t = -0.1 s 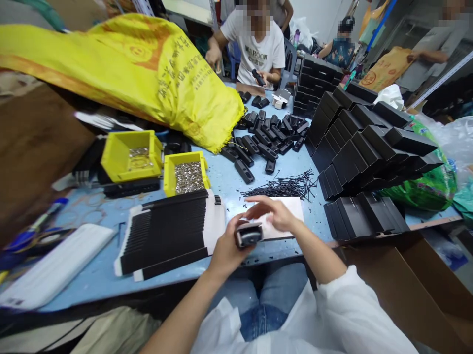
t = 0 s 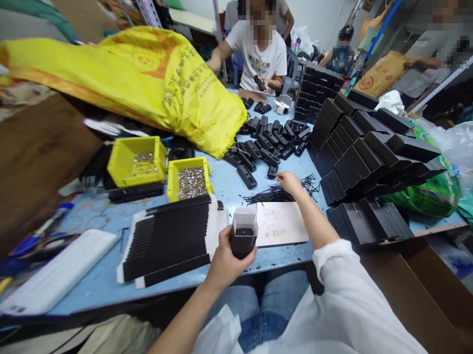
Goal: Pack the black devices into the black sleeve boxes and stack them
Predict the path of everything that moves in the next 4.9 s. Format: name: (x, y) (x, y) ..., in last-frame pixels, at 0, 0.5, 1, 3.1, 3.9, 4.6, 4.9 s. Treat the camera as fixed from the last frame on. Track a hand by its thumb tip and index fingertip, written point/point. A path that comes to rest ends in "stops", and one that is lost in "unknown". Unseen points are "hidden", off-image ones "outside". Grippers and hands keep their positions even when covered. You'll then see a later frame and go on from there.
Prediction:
black sleeve box: hidden hidden hidden hidden hidden (181, 283) (225, 273)
black device: hidden hidden hidden (259, 182) (284, 224) stops
thin black stick: (275, 179) (260, 226) hidden hidden hidden hidden hidden
left hand: (253, 245)/(236, 225) (252, 247)/(238, 220) (253, 256)/(242, 225) (199, 179)/(197, 180) (264, 238)/(254, 236) (207, 262)/(207, 254) (238, 288)/(233, 250)
right hand: (274, 183)/(272, 184) (265, 219)/(265, 204) (263, 227)/(261, 219) (250, 189)/(254, 177) (293, 209)/(289, 213) (268, 228)/(265, 220) (234, 271)/(237, 266)

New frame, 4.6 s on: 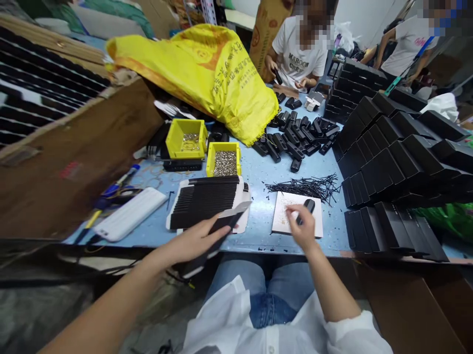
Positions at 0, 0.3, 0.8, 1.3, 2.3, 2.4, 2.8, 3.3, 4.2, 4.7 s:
black sleeve box: (211, 241) (245, 243) (262, 233) (267, 235) (258, 215) (260, 216) (266, 218) (266, 223) (425, 230) (428, 232)
black device: (305, 210) (305, 214) (305, 214) (305, 214) (261, 211) (263, 213) hidden hidden hidden hidden
left hand: (232, 229)/(232, 223) (255, 258)/(253, 226) (272, 245)/(259, 205) (263, 215)/(263, 203) (266, 224)/(254, 206) (267, 224)/(258, 206) (271, 227)/(265, 204) (273, 230)/(266, 206) unknown
right hand: (287, 213)/(285, 205) (253, 243)/(256, 239) (267, 231)/(260, 219) (310, 225)/(297, 216) (287, 192)/(284, 192) (294, 204)/(288, 204) (302, 194)/(303, 190) (272, 216)/(265, 209) (425, 223)/(439, 219) (296, 156)/(301, 146)

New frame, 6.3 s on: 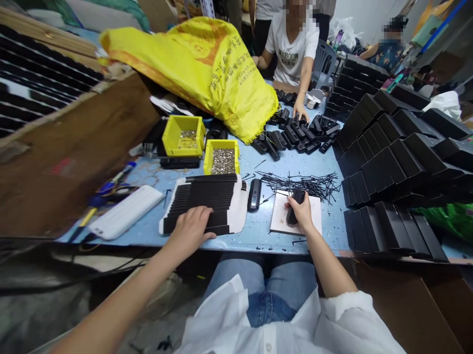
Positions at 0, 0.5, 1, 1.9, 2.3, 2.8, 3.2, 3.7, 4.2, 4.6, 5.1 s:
black sleeve box: hidden (240, 232) (254, 237) (257, 237) (245, 218) (260, 221) (267, 232) (265, 233) (271, 202) stops
black device: (295, 206) (292, 207) (292, 207) (292, 207) (303, 213) (297, 229) (293, 242) (293, 243) (288, 243) (278, 237) (275, 240)
left hand: (211, 229)/(210, 211) (250, 248)/(252, 228) (259, 247)/(257, 226) (267, 246)/(259, 207) (237, 209)/(242, 205) (254, 227)/(246, 213) (262, 234)/(268, 221) (254, 229)/(262, 217) (283, 226)/(286, 219) (286, 233)/(282, 224) (288, 232)/(282, 225)
right hand: (288, 201)/(291, 196) (248, 234)/(248, 223) (274, 217)/(265, 212) (268, 236)/(257, 222) (299, 217)/(303, 205) (284, 244)/(296, 219) (283, 256)/(295, 235) (293, 251)/(306, 235) (302, 252)/(309, 221) (288, 234)/(289, 221) (294, 229)/(293, 230)

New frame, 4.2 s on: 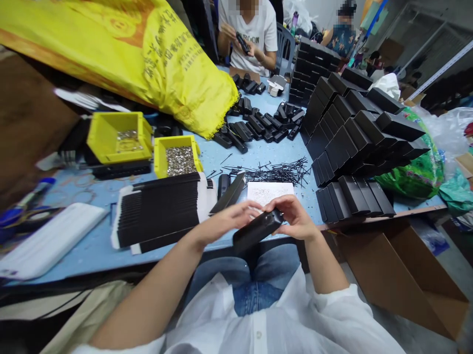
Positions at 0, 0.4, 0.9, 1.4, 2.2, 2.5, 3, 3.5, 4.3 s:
black device: (257, 229) (250, 227) (249, 230) (247, 235) stops
left hand: (252, 215)/(258, 209) (258, 221)/(255, 214) (260, 220)/(255, 215) (263, 224)/(259, 217) (264, 226)/(260, 220) (264, 226)/(260, 220) (264, 227)/(260, 220) (263, 226)/(259, 221) (261, 230)/(256, 226)
right hand: (273, 235)/(276, 205) (259, 222)/(258, 209) (264, 216)/(264, 217) (257, 215)/(259, 218) (257, 217)/(259, 219) (259, 216)/(261, 219) (258, 217)/(259, 220) (258, 217)/(260, 220) (252, 221)/(250, 213)

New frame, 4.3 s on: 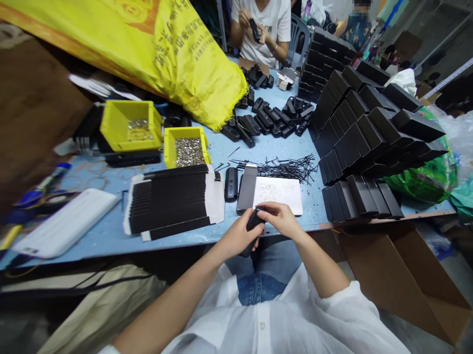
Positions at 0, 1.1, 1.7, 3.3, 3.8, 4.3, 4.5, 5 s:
black sleeve box: (247, 188) (239, 219) (245, 215) (280, 224) (409, 200) hidden hidden hidden
black device: (251, 230) (257, 200) hidden hidden hidden hidden hidden hidden
black device: (231, 184) (231, 184) (231, 184) (231, 184) (231, 184) (229, 188) (251, 175) (271, 181)
left hand: (267, 224)/(262, 220) (245, 229)/(238, 205) (251, 225)/(241, 196) (282, 214)/(265, 188) unknown
right hand: (258, 215)/(256, 207) (256, 198)/(257, 183) (281, 202)/(281, 194) (267, 250)/(289, 201) (406, 193)/(417, 188) (236, 183)/(226, 182) (248, 182)/(248, 169) (274, 187)/(278, 177)

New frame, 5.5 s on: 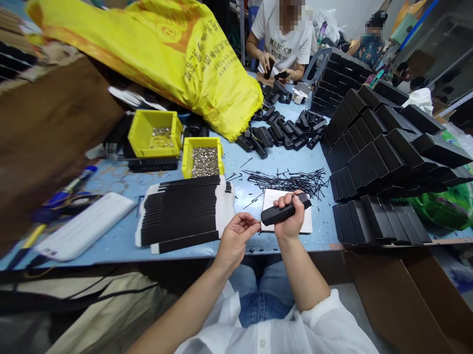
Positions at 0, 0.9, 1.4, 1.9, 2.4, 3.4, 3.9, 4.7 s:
black sleeve box: hidden (193, 232) (235, 242) (261, 240) (259, 233) (247, 225) (230, 237) (249, 226)
black device: (285, 209) (295, 203) (298, 208) (298, 208) (298, 208) (282, 202) (232, 234) hidden
left hand: (258, 224)/(250, 219) (214, 228)/(210, 227) (239, 259)/(236, 227) (267, 251)/(266, 230) (266, 240)/(253, 203) (238, 225)/(244, 220) (243, 242)/(224, 223) (254, 233)/(247, 212)
right hand: (294, 198)/(295, 196) (284, 205)/(290, 192) (248, 252)/(253, 248) (264, 226)/(260, 214) (273, 230)/(262, 217) (295, 197)/(286, 188) (244, 208)/(240, 201) (255, 213)/(252, 201)

